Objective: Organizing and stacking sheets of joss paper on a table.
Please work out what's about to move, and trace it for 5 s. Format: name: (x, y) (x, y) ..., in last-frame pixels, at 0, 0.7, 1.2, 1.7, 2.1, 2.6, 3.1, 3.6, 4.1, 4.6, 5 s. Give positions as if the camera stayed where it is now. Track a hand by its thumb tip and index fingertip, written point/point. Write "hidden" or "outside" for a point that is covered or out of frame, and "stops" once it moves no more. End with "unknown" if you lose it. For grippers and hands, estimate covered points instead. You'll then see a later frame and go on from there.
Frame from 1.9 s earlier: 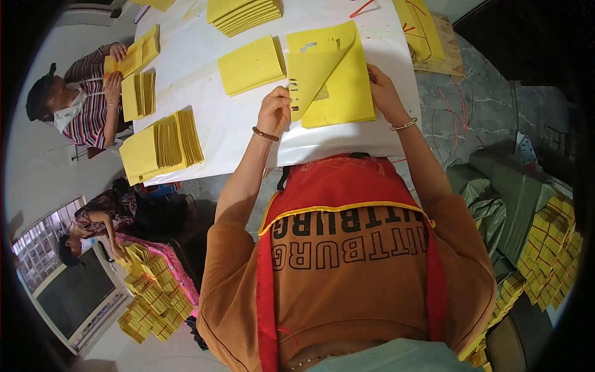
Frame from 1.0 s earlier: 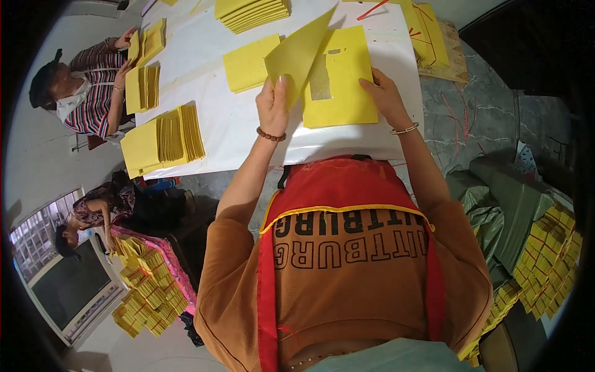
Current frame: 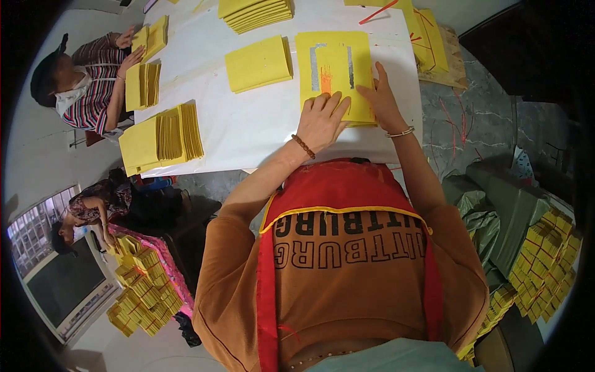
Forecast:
yellow joss paper bundle with thin silver stripes: (335, 74) (344, 71) (350, 96) (338, 74) (331, 72) (330, 64) (332, 60) (345, 75) (340, 87) (333, 71) (327, 65)
left hand: (343, 124)/(348, 99) (322, 94)/(322, 72) (312, 105)/(334, 85) (292, 90)/(278, 43) (292, 93)/(282, 67) (287, 78)/(282, 64) (318, 127)/(315, 90) (322, 102)/(332, 78) (320, 111)/(329, 97) (315, 92)/(313, 86) (311, 86)/(311, 86)
right hand: (359, 84)/(367, 67) (382, 81)/(377, 61) (418, 73)/(416, 53) (381, 78)/(383, 68) (371, 80)/(372, 67) (367, 82)/(369, 67) (345, 83)/(341, 62) (361, 94)/(352, 73) (363, 90)/(352, 81) (385, 76)/(370, 76) (375, 75)/(360, 74)

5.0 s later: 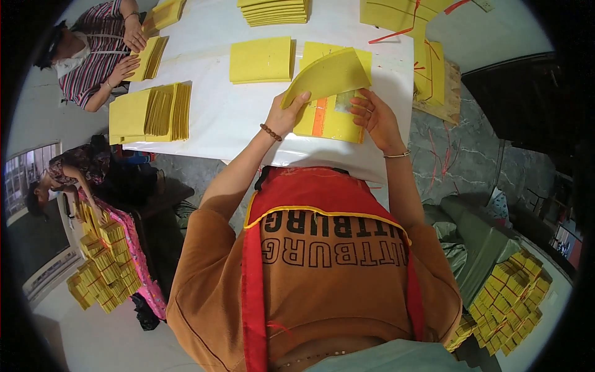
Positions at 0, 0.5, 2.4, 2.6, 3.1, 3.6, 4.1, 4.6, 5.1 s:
yellow joss paper bundle with thin silver stripes: (329, 75) (336, 88) (422, 132) (417, 132) (415, 133) (407, 136) stops
yellow joss paper bundle with one wide silver patch: (333, 104) (333, 104) (333, 104) (333, 104) (323, 79) (325, 79) (325, 80) (326, 78) (330, 81)
left hand: (309, 93)/(309, 92) (310, 102)/(311, 95) (338, 143)/(349, 119) (336, 141)/(346, 119) (287, 90)/(293, 88) (283, 88)/(289, 89) (283, 87)/(292, 88) (283, 91)/(290, 92) (286, 94)/(291, 95)
right hand: (374, 95)/(359, 91) (372, 94)/(363, 89) (437, 150)/(436, 135) (433, 151)/(432, 136) (430, 153)/(428, 139) stops

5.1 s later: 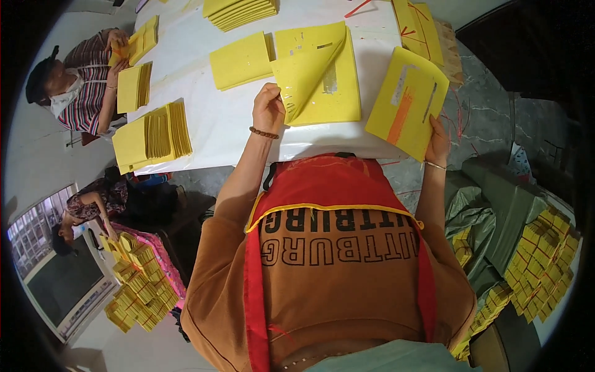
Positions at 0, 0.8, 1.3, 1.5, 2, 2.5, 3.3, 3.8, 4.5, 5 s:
yellow joss paper bundle with thin silver stripes: (408, 102) (411, 100) (373, 85) (349, 91) (335, 88) (326, 98) (323, 78) (323, 77) (326, 78) (314, 70)
yellow joss paper bundle with one wide silver patch: (308, 65) (307, 41) stops
left hand: (272, 88)/(278, 88) (284, 87)/(295, 90) (310, 97)/(310, 79) (319, 104)/(308, 76) (307, 101)/(297, 76) (295, 104)/(310, 92) (302, 93)/(296, 98) (302, 87)/(287, 70) (337, 113)/(339, 87) (331, 88)/(336, 68)
right hand: (432, 117)/(426, 103) (436, 115)/(431, 99) (406, 96)/(397, 80) (380, 91)/(375, 75) (364, 91)/(359, 74) (365, 95)/(356, 82) (357, 89)/(360, 75) (356, 84)/(358, 69) (353, 88)/(368, 76) (362, 70)/(365, 57)

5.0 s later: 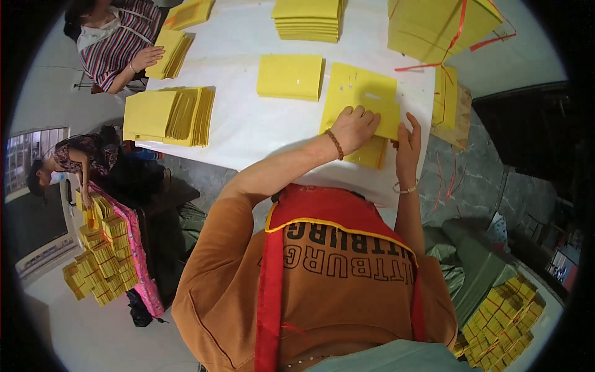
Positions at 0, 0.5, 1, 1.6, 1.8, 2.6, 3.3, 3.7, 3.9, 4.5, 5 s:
yellow joss paper bundle with thin silver stripes: (364, 114) (289, 69) (293, 75) stops
yellow joss paper bundle with one wide silver patch: (363, 84) (363, 84) (363, 84) (363, 84) (363, 84) (363, 84) (363, 114) stops
left hand: (365, 132)/(376, 115) (290, 85)/(301, 64) (292, 98)/(307, 79) (304, 98)/(314, 82) (305, 96)/(312, 78) (341, 140)/(333, 112) (340, 139)/(338, 135) (338, 137)/(337, 137) (339, 134)/(339, 136) (335, 128)/(336, 130) (334, 131)/(336, 133)
right hand: (398, 127)/(403, 115) (373, 127)/(374, 115) (370, 132)/(370, 122) (392, 136)/(393, 124) (396, 139)/(397, 128) (410, 140)/(401, 123) (402, 137)/(386, 128) (403, 135)/(386, 128) (402, 136)/(387, 127) (379, 147)/(391, 124) (381, 146)/(389, 124)

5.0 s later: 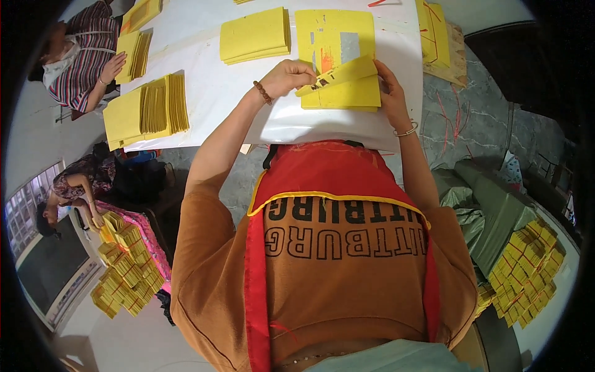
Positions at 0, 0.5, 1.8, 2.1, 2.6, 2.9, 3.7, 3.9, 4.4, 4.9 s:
yellow joss paper bundle with one wide silver patch: (336, 50) (336, 50) (337, 53) (336, 53) (336, 51) (337, 52) (338, 48) (337, 49) (340, 58) (341, 73)
left hand: (313, 80)/(316, 82) (313, 80)/(317, 83) (313, 90)/(316, 93) (315, 90)/(316, 90) (322, 98)/(343, 85) (320, 110)/(341, 88) (318, 79)/(318, 68) (320, 83)/(318, 64) (305, 76)/(319, 62) (310, 91)/(312, 84)

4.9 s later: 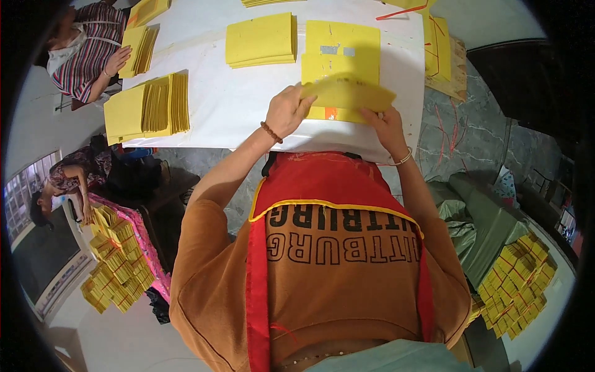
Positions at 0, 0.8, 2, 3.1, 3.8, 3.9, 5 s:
yellow joss paper bundle with one wide silver patch: (344, 86) (342, 82) (265, 29) (258, 33) stops
yellow joss paper bundle with two silver patches: (341, 51) (341, 51) (341, 51) (341, 51) (341, 51) (341, 51) (342, 68)
left hand: (312, 101)/(314, 95) (348, 104)/(355, 76) (253, 43)/(266, 23) (280, 62)/(282, 34) (322, 102)/(317, 78) (324, 110)/(323, 84) (322, 101)/(322, 100)
right hand: (361, 114)/(360, 100) (365, 95)/(367, 84) (404, 97)/(391, 89) (374, 95)/(380, 79) (375, 100)/(378, 83) (373, 102)/(374, 86) (382, 90)/(369, 92)

